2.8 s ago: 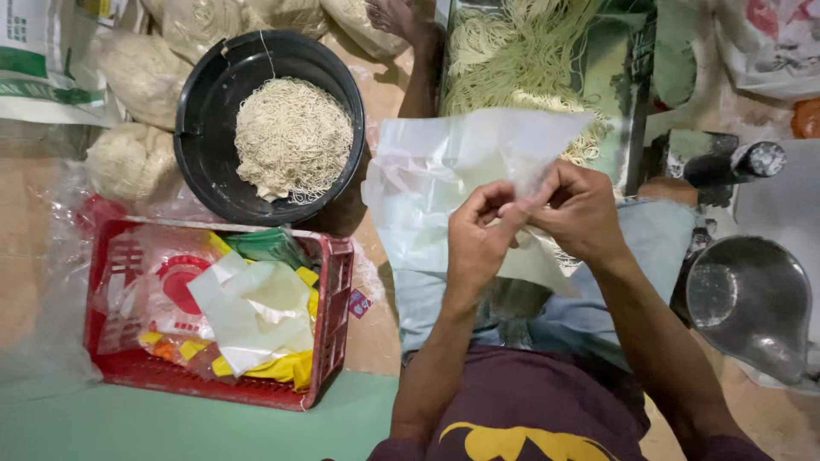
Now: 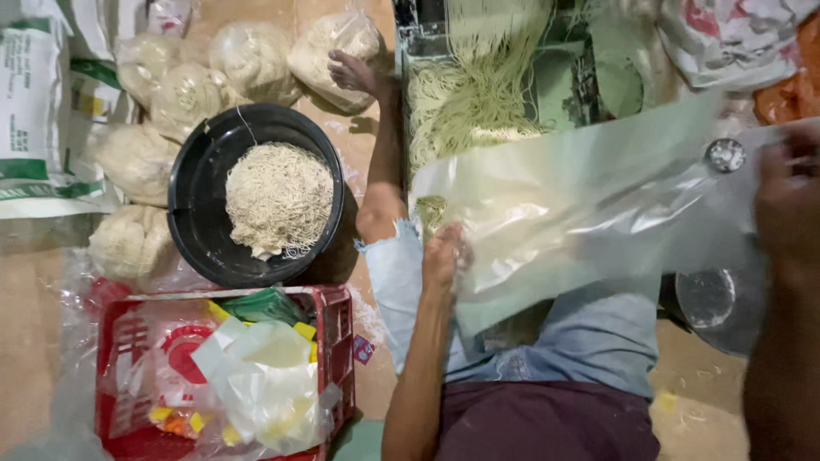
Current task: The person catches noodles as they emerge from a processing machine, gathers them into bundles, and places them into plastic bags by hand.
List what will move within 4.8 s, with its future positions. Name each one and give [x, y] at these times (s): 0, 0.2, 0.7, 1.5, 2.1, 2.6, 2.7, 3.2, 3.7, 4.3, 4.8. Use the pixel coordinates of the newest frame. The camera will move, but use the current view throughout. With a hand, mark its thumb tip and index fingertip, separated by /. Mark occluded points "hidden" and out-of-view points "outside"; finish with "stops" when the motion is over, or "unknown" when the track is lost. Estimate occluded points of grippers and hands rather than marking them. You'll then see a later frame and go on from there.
clear plastic bag: [589, 205] [535, 225] [509, 238] [510, 247] [520, 255] [517, 256] [521, 257] [525, 277] [526, 272] [521, 274] [512, 256]
left hand: [459, 230]/[457, 241] [500, 242]/[493, 237] [489, 240]/[497, 259] [513, 249]/[514, 244] [534, 256]/[535, 274] [512, 222]/[525, 262] [505, 239]/[521, 249] [522, 236]/[525, 257] [521, 254]/[520, 248] [523, 250]/[526, 250] [481, 249]/[474, 241]
right hand: [774, 154]/[781, 140] [561, 237]/[561, 227] [536, 272]/[545, 223] [540, 255]/[537, 225] [547, 253]/[552, 226] [540, 257]/[545, 222] [546, 252]/[550, 223] [529, 253]/[529, 244] [536, 258]/[533, 246] [544, 237]/[545, 244] [561, 231]/[557, 236]

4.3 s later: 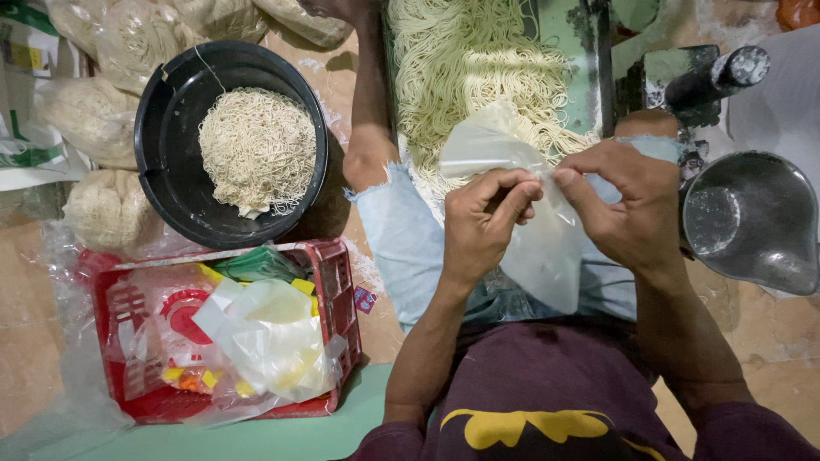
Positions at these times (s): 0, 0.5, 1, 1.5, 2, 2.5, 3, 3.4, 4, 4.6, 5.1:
clear plastic bag: [532, 218] [518, 200] [448, 140] [527, 113] [516, 141] [528, 115] [513, 136] [515, 137] [609, 191] [642, 276] [544, 236]
left hand: [534, 191]/[537, 190] [483, 194]/[475, 186] [529, 161]/[509, 159] [435, 157]/[423, 141] [434, 163]/[413, 116] [412, 149]/[382, 128] [406, 127]/[380, 109] [393, 156]/[356, 116] [514, 228]/[516, 159] [538, 258]/[543, 194] [523, 236]/[482, 164]
right hand: [559, 174]/[560, 182] [575, 167]/[570, 173] [540, 222]/[580, 141] [636, 165]/[654, 140] [618, 170]/[611, 183] [662, 136]/[657, 135] [621, 166]/[625, 191] [634, 145]/[648, 143] [691, 181]/[746, 114] [609, 214]/[566, 153] [534, 187]/[528, 174]

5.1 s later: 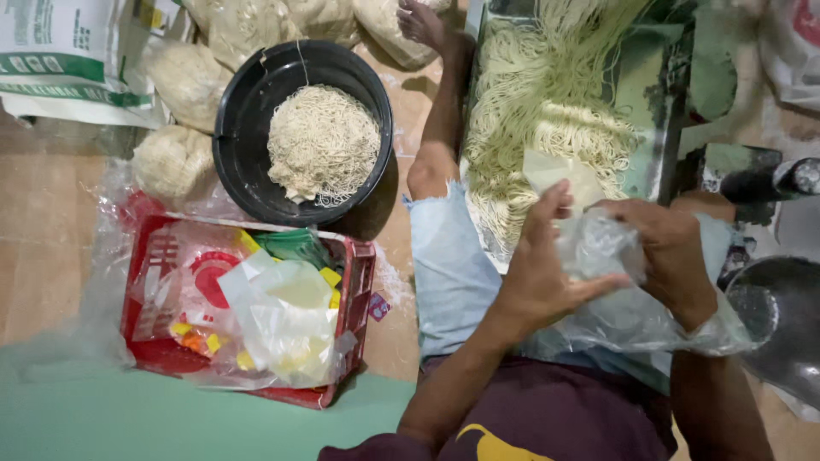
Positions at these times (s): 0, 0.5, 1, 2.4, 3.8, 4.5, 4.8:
clear plastic bag: [609, 275] [614, 275] [586, 354] [579, 245] [572, 263] [557, 215] [560, 237]
bundle of fresh noodles: [545, 134] [545, 134] [545, 134] [568, 127] [590, 137] [582, 140] [582, 148]
left hand: [592, 268]/[570, 194] [565, 283]/[580, 216] [541, 337]/[552, 338] [504, 182]/[522, 186] [575, 189]/[561, 183] [575, 124]/[550, 150] [542, 158]/[508, 149]
right hand: [605, 229]/[601, 217] [613, 221]/[597, 210] [537, 309]/[523, 278] [564, 169]/[572, 153] [620, 167]/[636, 162] [581, 120]/[595, 103] [600, 177]/[613, 150]

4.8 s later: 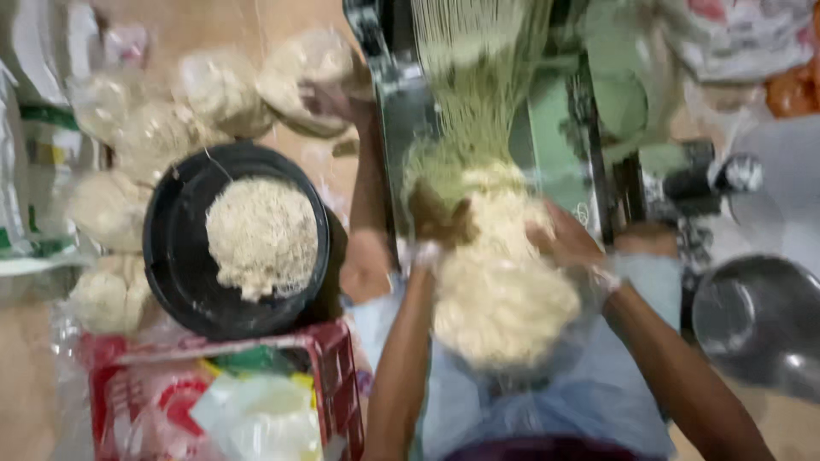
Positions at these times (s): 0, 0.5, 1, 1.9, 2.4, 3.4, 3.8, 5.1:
clear plastic bag: [510, 314] [526, 311] [519, 321] [523, 339] [549, 361] [506, 341] [500, 364] [516, 391]
bundle of fresh noodles: [497, 237] [509, 232] [511, 279] [522, 271] [482, 288] [546, 291] [517, 319] [593, 400]
left hand: [469, 235]/[435, 227] [475, 266]/[484, 236] [479, 221]/[447, 208] [449, 207]/[508, 221] [524, 303]/[511, 300] [507, 343]/[505, 317] [469, 252]/[520, 289] outside/[608, 441]
right hand: [529, 247]/[535, 211] [560, 259]/[539, 215] [565, 291]/[570, 260] [528, 318]/[533, 312] [699, 359]/[596, 285] [589, 316]/[592, 321] [511, 390]/[505, 370] [622, 286]/[477, 311]

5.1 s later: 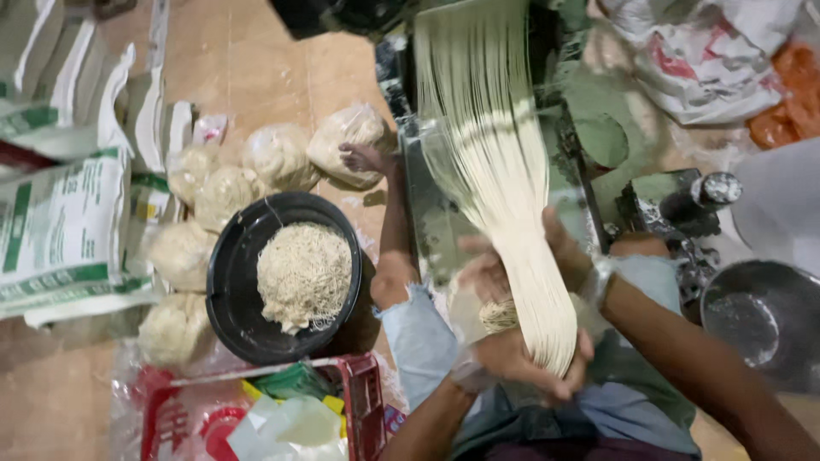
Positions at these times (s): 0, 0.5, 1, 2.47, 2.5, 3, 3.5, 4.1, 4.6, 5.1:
clear plastic bag: [500, 314] [504, 316] [538, 308] [518, 330] [516, 329] [522, 321] [524, 311] [520, 324] [515, 334] [519, 329]
bundle of fresh noodles: [528, 262] [532, 251] [551, 251] [494, 282] [492, 278] [478, 252] [551, 244] [554, 259] [534, 277] [518, 277]
left hand: [559, 394]/[581, 357] [468, 331]/[468, 308] [527, 332]/[522, 308] [508, 315]/[485, 312] [505, 311]/[485, 308] [494, 316]/[521, 284] [471, 332]/[460, 323] [520, 311]/[515, 304] [524, 340]/[529, 333] [498, 278]/[550, 289]
right hand: [561, 215]/[468, 257] [550, 289]/[549, 291] [566, 316]/[555, 302] [509, 322]/[503, 304] [511, 321]/[506, 305] [532, 213]/[479, 273] [573, 228]/[576, 240] [568, 328]/[555, 318] [559, 334]/[562, 334] [522, 377]/[511, 368]

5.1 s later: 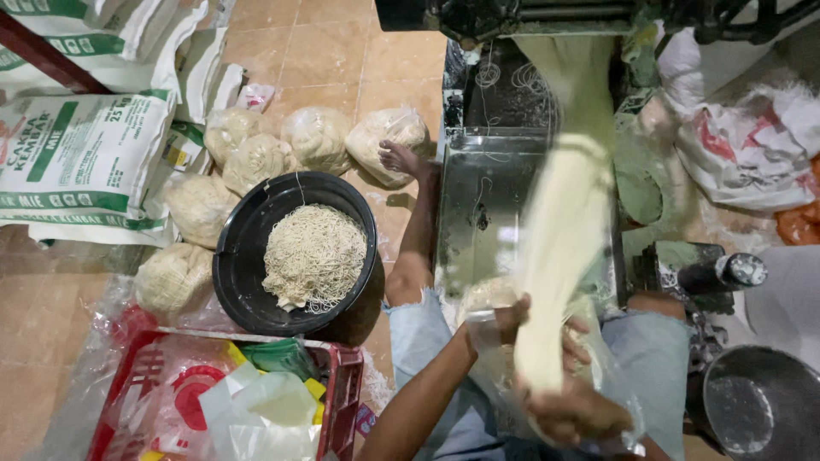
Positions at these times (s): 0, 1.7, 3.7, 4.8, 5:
clear plastic bag: [538, 359] [530, 339] [540, 341] [535, 341] [540, 347]
bundle of fresh noodles: [548, 307] [547, 265] [517, 318] [503, 298] [494, 277]
left hand: [526, 303]/[572, 327] [498, 345]/[505, 328] [468, 275]/[519, 278] [511, 322]/[501, 328] [496, 305]/[515, 289]
right hand: [536, 405]/[524, 394] [676, 182]/[606, 173] [545, 443]/[532, 422] [548, 353]/[540, 324] [588, 293]/[545, 296]

